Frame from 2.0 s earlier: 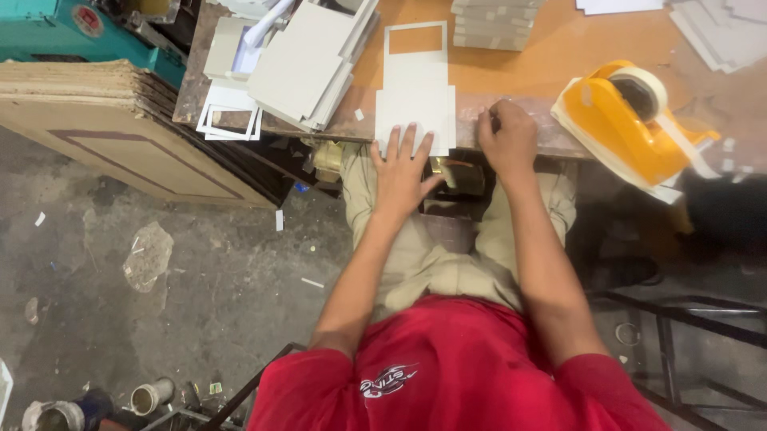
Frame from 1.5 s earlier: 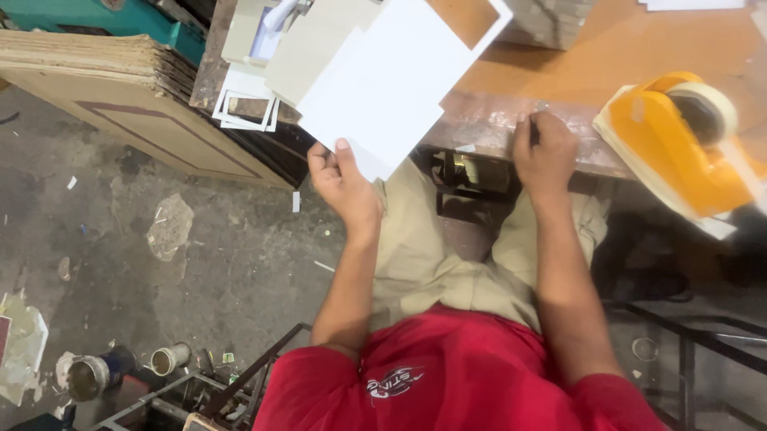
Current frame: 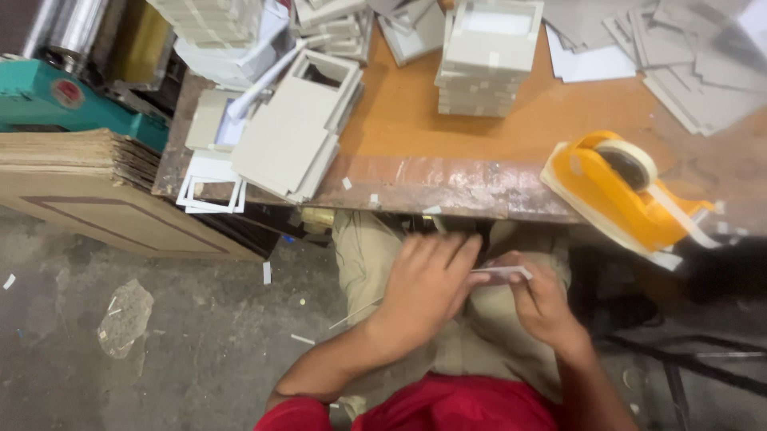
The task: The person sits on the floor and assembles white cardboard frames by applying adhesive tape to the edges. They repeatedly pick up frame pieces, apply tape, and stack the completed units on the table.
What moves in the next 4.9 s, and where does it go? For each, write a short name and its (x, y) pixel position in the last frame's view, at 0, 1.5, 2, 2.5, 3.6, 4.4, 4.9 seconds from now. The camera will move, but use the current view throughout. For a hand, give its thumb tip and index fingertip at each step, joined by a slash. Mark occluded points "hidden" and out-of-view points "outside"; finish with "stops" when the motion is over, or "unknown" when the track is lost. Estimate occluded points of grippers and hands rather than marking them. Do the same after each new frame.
white cardboard frame with window: (461, 281) (420, 285) (418, 208) (417, 212) (419, 209) (436, 192) (421, 195)
small piece of adhesive tape: hidden hidden hidden hidden hidden (619, 250) (512, 187)
left hand: (482, 276)/(478, 246) (415, 248)/(420, 241) (431, 163)/(429, 166) (426, 166)/(422, 169) (430, 165)/(425, 167) (461, 169)/(461, 156) (451, 185)/(461, 170)
right hand: (512, 269)/(499, 261) (492, 297)/(488, 275) (690, 250)/(698, 234) (679, 263)/(684, 266) (696, 254)/(701, 250) (629, 250)/(661, 232) (522, 187)/(531, 159)

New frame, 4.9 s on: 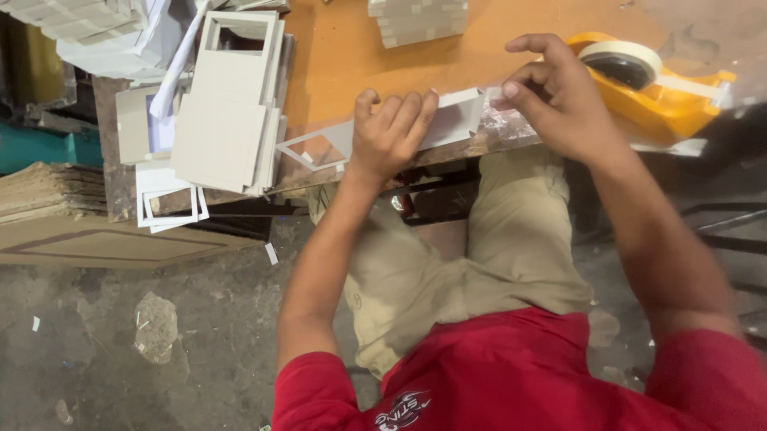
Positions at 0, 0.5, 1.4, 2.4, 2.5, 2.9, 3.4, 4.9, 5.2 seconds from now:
white cardboard frame with window: (389, 134) (381, 132) (384, 130) (378, 136) (386, 136) (434, 159) (431, 175) (440, 178) (431, 167)
small piece of adhesive tape: (495, 95) (474, 98) (474, 100) (482, 83) (478, 65) (447, 78) (442, 85) (440, 87) (434, 80)
left hand: (421, 111)/(428, 90) (424, 113)/(432, 93) (424, 117)/(434, 96) (422, 108)/(428, 91) (421, 102)/(424, 86) (430, 100)/(427, 91) (431, 97)/(432, 91) (435, 88)/(438, 89) (437, 90)/(437, 66)
right hand: (508, 91)/(513, 51) (485, 93)/(484, 39) (483, 99)/(478, 47) (497, 70)/(513, 40) (490, 78)/(496, 55) (462, 100)/(464, 87) (453, 99)/(452, 89) (446, 90)/(444, 84) (446, 86)/(445, 81)

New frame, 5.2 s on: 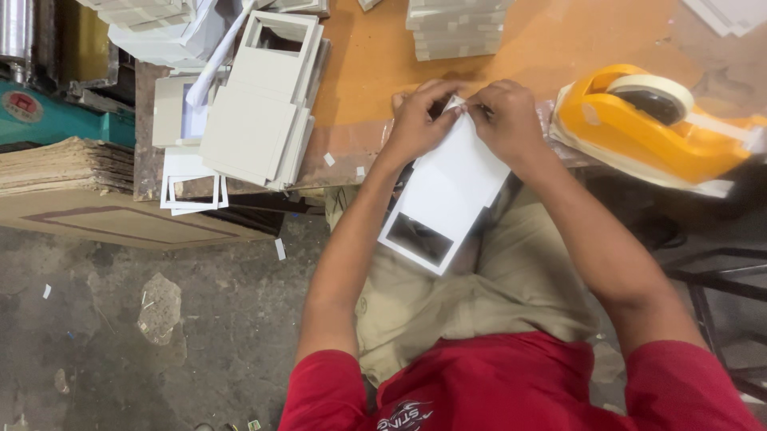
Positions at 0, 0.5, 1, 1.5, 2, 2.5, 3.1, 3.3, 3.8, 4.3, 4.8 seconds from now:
white cardboard frame with window: (446, 186) (445, 192) (448, 178) (452, 180) (448, 180) (447, 180) (447, 179) (446, 180) (449, 186) (488, 183) (489, 187)
small piece of adhesive tape: hidden hidden hidden hidden hidden hidden hidden hidden hidden (575, 178) (544, 198)
left hand: (459, 112)/(462, 89) (450, 109)/(454, 96) (443, 102)/(443, 78) (438, 103)/(439, 90) (437, 105)/(438, 93) (436, 107)/(438, 95) (437, 105)/(438, 95) (437, 104)/(437, 95) (445, 113)/(466, 96) (494, 158)/(498, 151) (514, 191)/(510, 193)
right hand: (469, 109)/(468, 105) (466, 109)/(465, 106) (505, 114)/(509, 103) (730, 139)/(723, 141) (732, 138)/(734, 136) (737, 154)/(729, 159) (743, 154)/(734, 162) (744, 153)/(738, 158) (739, 189)/(742, 186) (589, 178)/(614, 143) (559, 199)/(582, 156)

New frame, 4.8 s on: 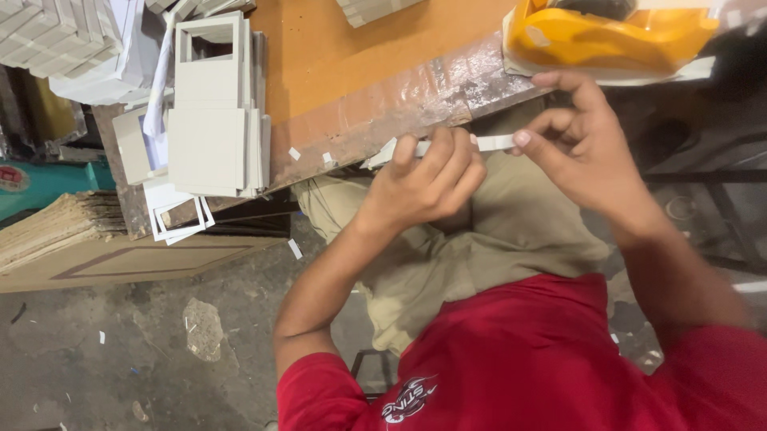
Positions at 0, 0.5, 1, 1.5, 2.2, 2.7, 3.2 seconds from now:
white cardboard frame with window: (437, 148) (438, 154) (437, 158) (435, 157) (408, 125) (445, 138) (441, 141)
small piece of adhesive tape: (506, 141) (505, 143) (502, 148) (505, 147) (463, 102) (402, 42) (402, 53)
left hand: (464, 145)/(460, 149) (464, 152)/(458, 159) (465, 152)/(458, 162) (465, 153)/(460, 161) (411, 130)/(413, 132) (388, 73)/(385, 61) (394, 65)/(398, 48)
right hand: (521, 138)/(536, 84) (520, 141)/(531, 90) (515, 146)/(524, 97) (510, 149)/(521, 102) (493, 132)/(517, 88) (430, 77)/(432, 68) (427, 78)/(426, 70)

